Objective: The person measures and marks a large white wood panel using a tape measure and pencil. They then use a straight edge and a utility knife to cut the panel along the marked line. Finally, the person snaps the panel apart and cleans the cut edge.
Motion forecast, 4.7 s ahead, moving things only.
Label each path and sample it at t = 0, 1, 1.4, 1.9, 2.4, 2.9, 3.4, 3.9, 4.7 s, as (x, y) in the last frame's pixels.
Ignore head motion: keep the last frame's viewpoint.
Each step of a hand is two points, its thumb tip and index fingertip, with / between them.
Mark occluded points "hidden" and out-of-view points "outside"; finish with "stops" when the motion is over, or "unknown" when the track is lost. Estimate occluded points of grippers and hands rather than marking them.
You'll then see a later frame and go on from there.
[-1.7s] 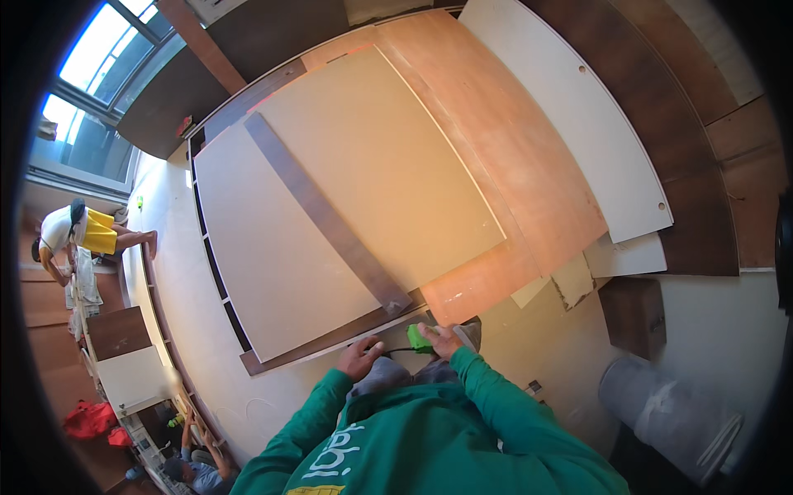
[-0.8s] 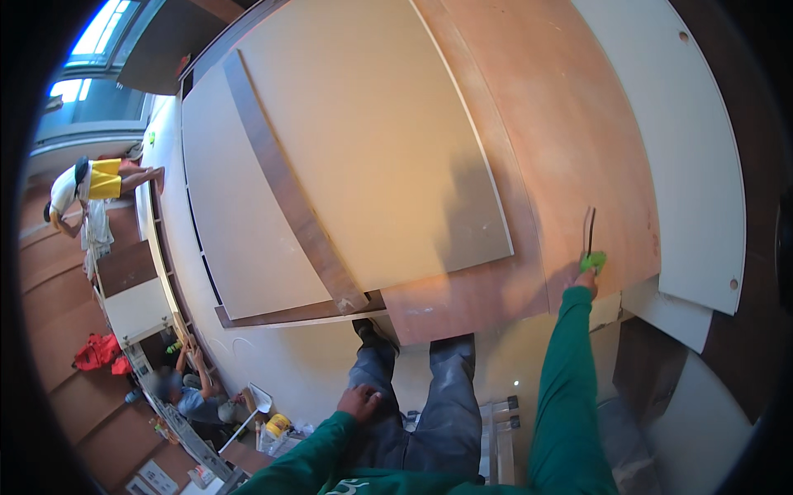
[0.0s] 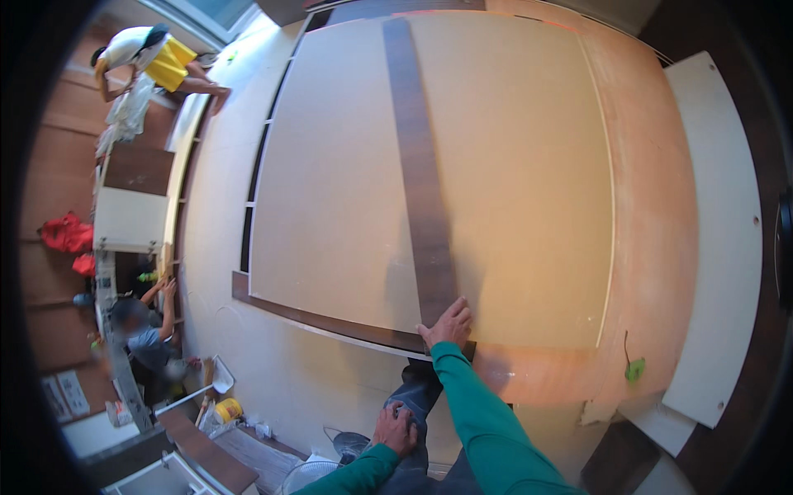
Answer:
long dark brown wood strip: (421, 186) (599, 223) (668, 265) (664, 281) (671, 281) (677, 253) stops
large white panel with tan back: (428, 179) (428, 179) (428, 179) (428, 179) (428, 179) (428, 179) (439, 188) stops
left hand: (413, 427)/(410, 413) (441, 424)/(439, 412) (446, 414)/(434, 407) (463, 352)/(451, 357) (421, 401)/(411, 399) (431, 420)/(420, 415) (439, 429)/(429, 425) stops
right hand: (420, 327)/(465, 300) (590, 350)/(582, 368) (636, 364)/(623, 380) (633, 362)/(626, 373) (648, 361)/(638, 375) (613, 346)/(613, 345) (564, 325)/(570, 330) (566, 327)/(571, 328) (568, 332)/(577, 330)

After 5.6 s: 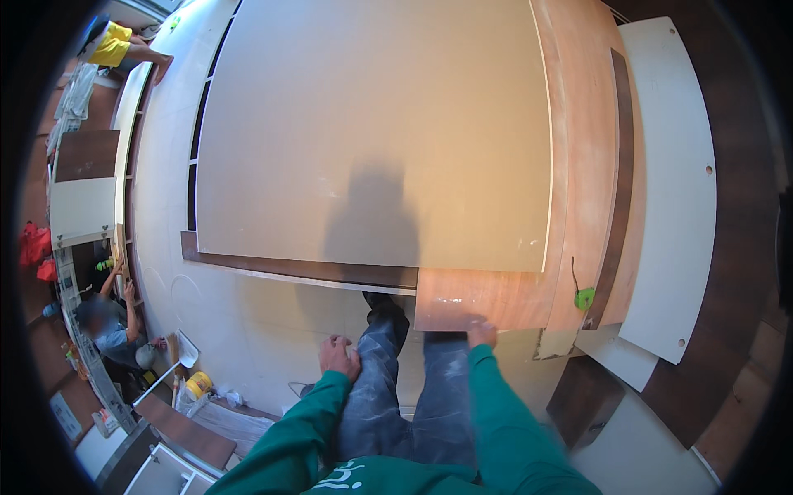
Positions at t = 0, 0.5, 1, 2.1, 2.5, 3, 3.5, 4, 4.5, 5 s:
large white panel with tan back: (372, 124) (372, 124) (372, 124) (356, 122) (359, 115) (331, 110) (294, 67) (697, 76) (747, 121) (745, 96)
left hand: (354, 352)/(348, 345) (340, 388)/(333, 384) (332, 379)/(326, 377) (219, 199)/(215, 219) (206, 195)/(210, 206) (148, 207)/(160, 199) unknown
right hand: (471, 320)/(479, 325) (439, 313)/(442, 314) (486, 321)/(488, 324) (399, 270)/(400, 293) (435, 269)/(422, 269) (460, 276)/(450, 276) (452, 270)/(491, 262) unknown

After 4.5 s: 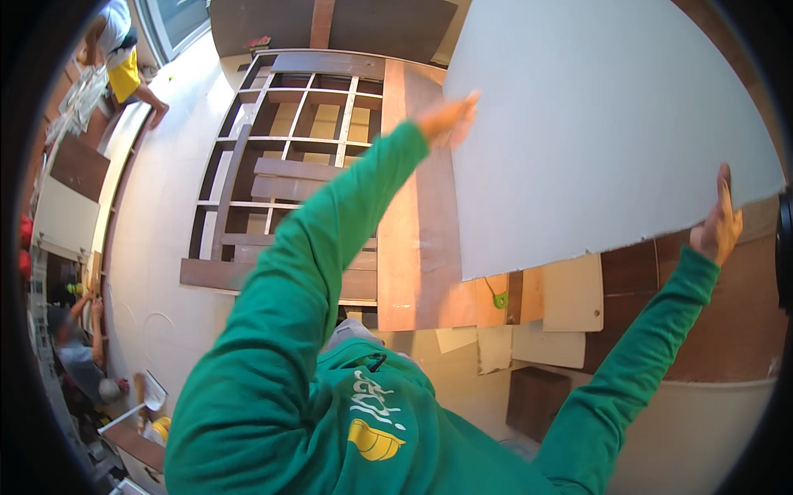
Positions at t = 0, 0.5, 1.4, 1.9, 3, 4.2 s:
large white panel with tan back: (589, 136) (590, 120) (595, 110) (596, 116) (577, 120) (492, 86)
left hand: (482, 97)/(477, 121) (478, 265)/(477, 292) (494, 254)/(499, 254) (500, 256)/(508, 255) (495, 254)/(500, 252) (397, 247)/(405, 251)
right hand: (723, 170)/(722, 163) (734, 185)/(732, 175) unknown

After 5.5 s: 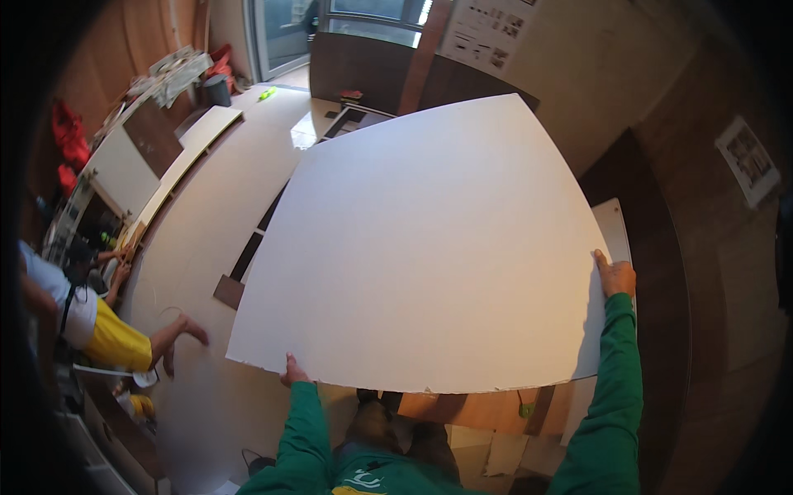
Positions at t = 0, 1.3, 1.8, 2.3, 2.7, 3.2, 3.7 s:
large white panel with tan back: (428, 247) (381, 286) (372, 285) (361, 284) (384, 288) (386, 306) (386, 306)
left hand: (288, 352)/(289, 361) (228, 359)/(233, 365) (254, 344)/(252, 354) (261, 345)/(253, 355) (242, 351)/(243, 362) (353, 416)/(353, 415) (481, 449)/(492, 418)
right hand: (597, 252)/(610, 278) (487, 374)/(481, 391) (499, 363)/(493, 377) (498, 365)/(499, 378) (491, 382)/(496, 390) (514, 437)/(529, 422) (500, 420)/(502, 418)

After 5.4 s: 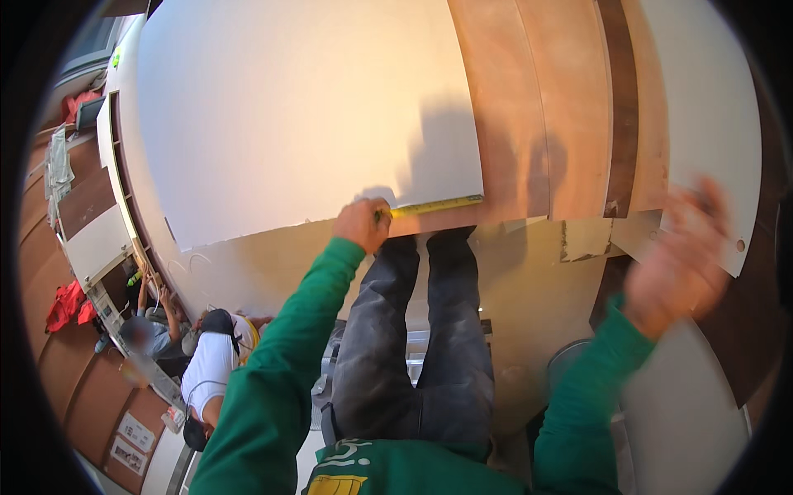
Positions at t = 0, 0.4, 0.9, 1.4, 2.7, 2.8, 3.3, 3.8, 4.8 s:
green tape measure: (378, 215) (394, 184) (394, 189) (397, 187) (403, 185) stops
yellow pencil: hidden hidden (725, 204) (505, 162) (481, 155) (482, 155) (480, 157) (478, 161) (483, 169)
left hand: (386, 217)/(384, 212) (400, 187)/(396, 185) (408, 187)/(388, 184) (410, 183)/(384, 180) (413, 169)/(390, 165) stops
right hand: (629, 186)/(637, 161) (711, 379)/(745, 334) (712, 217)/(708, 198) (491, 163)/(487, 160) (469, 163)/(469, 156) (469, 163)/(468, 156) (470, 163)/(468, 156) (468, 165)/(466, 159) (471, 170)/(470, 165)

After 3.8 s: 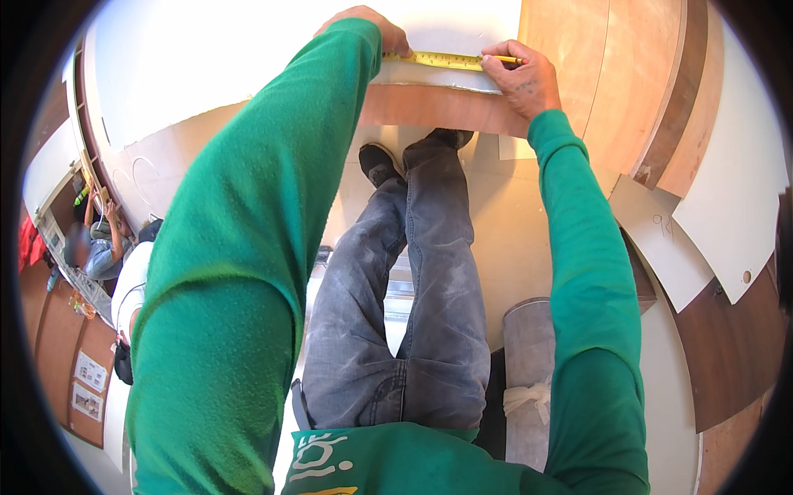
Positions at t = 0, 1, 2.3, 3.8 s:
green tape measure: (396, 54) (397, 57) (398, 58) (276, 135)
yellow pencil: (502, 59) (507, 70) (515, 66) (710, 126)
left hand: (405, 53)/(379, 45) (402, 53)/(375, 47) (405, 55)/(377, 47) (294, 122)/(291, 138)
right hand: (488, 60)/(485, 54) (490, 67)/(490, 61) (501, 60)/(502, 56) (710, 117)/(703, 111)

